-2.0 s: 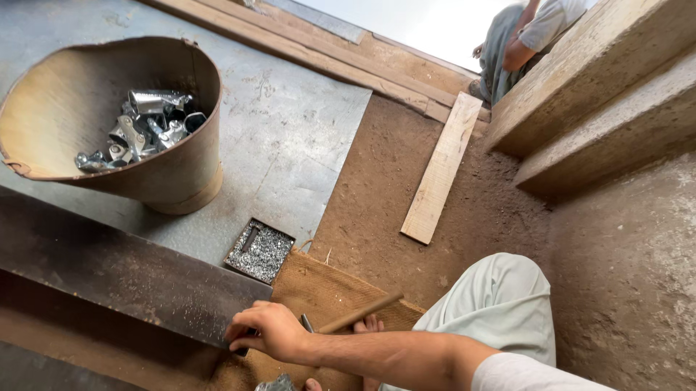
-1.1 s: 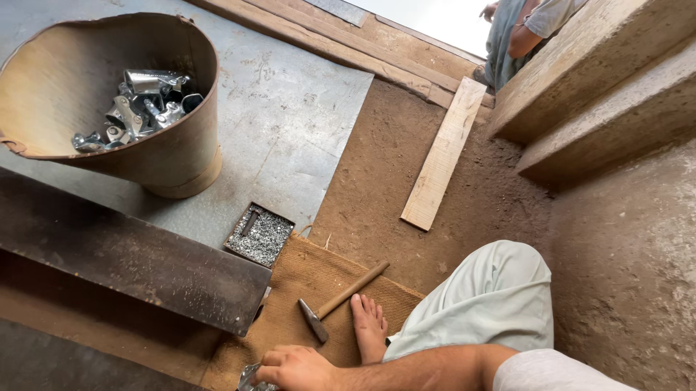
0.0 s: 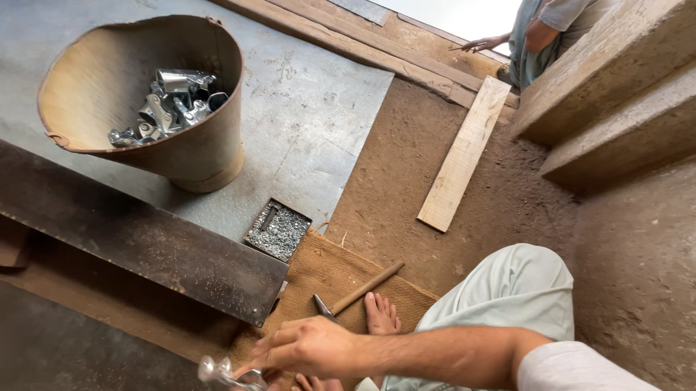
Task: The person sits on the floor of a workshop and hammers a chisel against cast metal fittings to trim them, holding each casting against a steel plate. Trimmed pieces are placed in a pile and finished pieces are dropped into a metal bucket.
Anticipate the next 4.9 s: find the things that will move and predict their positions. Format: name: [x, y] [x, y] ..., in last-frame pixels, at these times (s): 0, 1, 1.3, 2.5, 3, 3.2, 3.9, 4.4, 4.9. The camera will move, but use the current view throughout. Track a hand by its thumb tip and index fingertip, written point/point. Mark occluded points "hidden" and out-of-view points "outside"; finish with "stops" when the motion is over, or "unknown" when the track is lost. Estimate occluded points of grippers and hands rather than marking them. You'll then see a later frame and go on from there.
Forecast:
wooden-handled hammer: [351, 298] [351, 302] [342, 297] [320, 260] [328, 280] [329, 276] [331, 275] [361, 264] [439, 226]
shiny metal pipe fitting: [231, 375] [215, 306] [223, 301] [220, 326] [238, 330] [240, 329] [246, 330] stops
left hand: [317, 359]/[314, 353] [244, 293]/[228, 291] [242, 296]/[226, 294] [238, 316]/[231, 316] [256, 326]/[246, 323] [259, 325]/[249, 322] [254, 326]/[249, 328] [262, 322]/[252, 323] [263, 326]/[251, 327]
right hand: [278, 368]/[251, 361] [367, 303]/[367, 288] [350, 323]/[348, 304] [303, 314]/[278, 283] [317, 333]/[300, 301] [316, 332]/[300, 300] [325, 327]/[301, 305] [323, 325]/[302, 304] [333, 316]/[335, 314]

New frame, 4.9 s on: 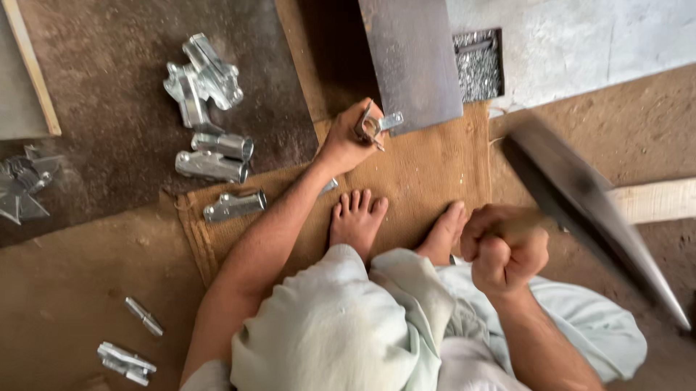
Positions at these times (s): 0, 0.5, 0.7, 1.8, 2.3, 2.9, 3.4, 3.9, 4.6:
wooden-handled hammer: [555, 217] [434, 200] [415, 184] [415, 184] [415, 184] [415, 184] [415, 184] [405, 181] [460, 168]
shiny metal pipe fitting: [374, 127] [339, 101] [351, 129] [364, 144] [396, 99] [373, 95] [370, 75] [383, 77] [409, 83]
left hand: [384, 136]/[378, 126] [362, 130]/[356, 123] [347, 149]/[371, 153] [353, 175]/[348, 126] [386, 126]/[392, 76] [361, 120]/[363, 75] [357, 100]/[365, 55] [375, 102]/[376, 54] [405, 108]/[409, 58]
right hand: [488, 211]/[484, 209] [441, 231]/[458, 222] [426, 184]/[423, 155] [462, 74]/[460, 66] [533, 63]/[524, 59] [431, 108]/[433, 106] [416, 145]/[432, 120] [455, 215]/[470, 209] [473, 210]/[471, 226]

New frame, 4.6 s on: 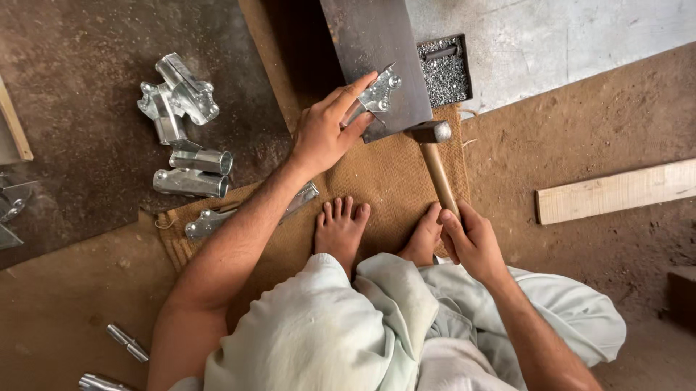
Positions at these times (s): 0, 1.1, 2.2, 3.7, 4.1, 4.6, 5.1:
wooden-handled hammer: [437, 172] [442, 173] [423, 220] [430, 159] [431, 155] [458, 158] [405, 186]
shiny metal pipe fitting: [375, 95] [383, 104] [370, 119] [373, 121] [377, 120] stops
left hand: [373, 118]/[373, 72] [380, 123]/[388, 82] [362, 142]/[371, 102] [369, 138]/[374, 97] [373, 139]/[375, 99] stops
right hand: [445, 211]/[445, 226] [445, 186]/[448, 187] [451, 203]/[447, 213] [446, 203]/[445, 217] [438, 192]/[449, 196] [442, 198]/[452, 204] [423, 210]/[433, 225]

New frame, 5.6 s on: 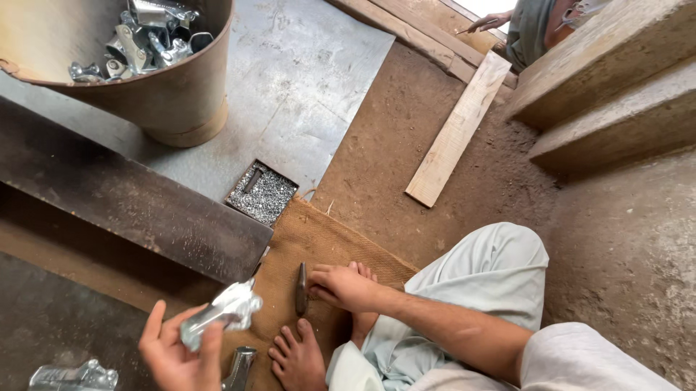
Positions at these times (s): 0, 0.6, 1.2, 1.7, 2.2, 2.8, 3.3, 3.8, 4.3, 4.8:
wooden-handled hammer: [315, 289] [306, 287] [330, 287] [297, 273] [294, 263] [283, 278] [252, 275] [313, 282] [294, 280] [294, 280]
shiny metal pipe fitting: [223, 313] [185, 359] [180, 350] [180, 277] [197, 268] [202, 268] [205, 264] [212, 277] [200, 330] [193, 330]
left hand: [227, 324]/[185, 303] [308, 321]/[283, 326] [312, 322]/[291, 320] [155, 275]/[164, 264] [178, 260]/[188, 261] [186, 256]/[186, 257] [194, 256]/[192, 255] [196, 269]/[205, 262] [181, 324]/[186, 316] [157, 325]/[178, 318]
right hand: [312, 295]/[312, 287] [227, 277]/[228, 270] [354, 302]/[360, 282] [341, 301]/[341, 296] [331, 291]/[342, 292] [315, 286]/[325, 281] [312, 292]/[324, 289] [360, 283]/[372, 293] [268, 287]/[271, 280] [220, 278]/[228, 267]

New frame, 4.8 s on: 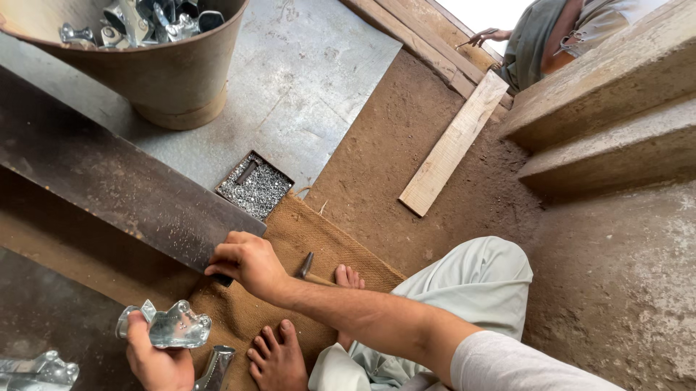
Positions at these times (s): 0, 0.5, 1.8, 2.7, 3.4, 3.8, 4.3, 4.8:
wooden-handled hammer: [320, 279] [319, 288] [172, 323] [283, 322] [216, 343] stops
shiny metal pipe fitting: [169, 326] [191, 319] [197, 267] [145, 144] hidden hidden hidden hidden
shiny metal pipe fitting: [38, 373] [38, 373] [38, 373] [38, 373] [25, 370] [98, 341] [149, 324] [239, 313]
left hand: [129, 318]/[153, 311] [157, 310]/[174, 306] [192, 248]/[187, 261] [86, 185]/[132, 165] [11, 354]/outside [116, 339]/[82, 352] [165, 324]/[138, 333] [250, 320]/[226, 313]
right hand: [207, 273]/[216, 261] [325, 299]/[332, 266] [291, 293]/[299, 294] [334, 305]/[344, 295] [293, 299]/[287, 293] [242, 283]/[239, 274] [228, 286]/[219, 273] [246, 307]/[235, 302]

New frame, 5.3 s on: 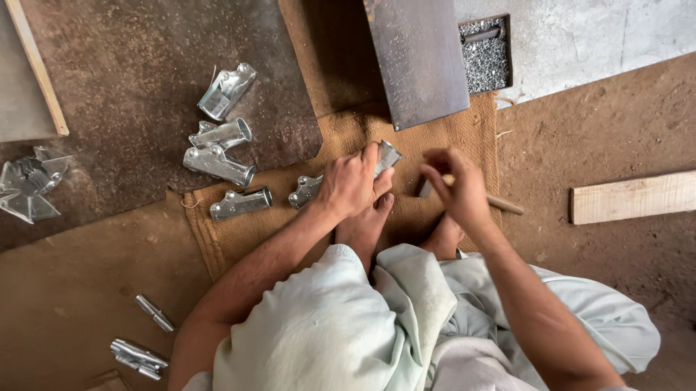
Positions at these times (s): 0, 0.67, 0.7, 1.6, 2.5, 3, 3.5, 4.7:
wooden-handled hammer: [451, 184] [452, 192] [453, 194] [422, 195] [428, 195] [410, 194] [421, 185] [461, 269]
shiny metal pipe fitting: [382, 159] [389, 130] stops
left hand: [390, 169]/[375, 154] [396, 137]/[379, 130] [396, 137]/[380, 131] [399, 136]/[383, 122] [397, 137]/[380, 118] [400, 138]/[381, 109] [398, 137]/[383, 113] [400, 134]/[380, 118]
right hand: [422, 171]/[429, 156] [470, 206]/[489, 210] [471, 208]/[490, 214] [456, 203]/[464, 210] [461, 197]/[462, 209] [457, 196]/[464, 205] [455, 197]/[456, 216] [480, 235]/[479, 232]

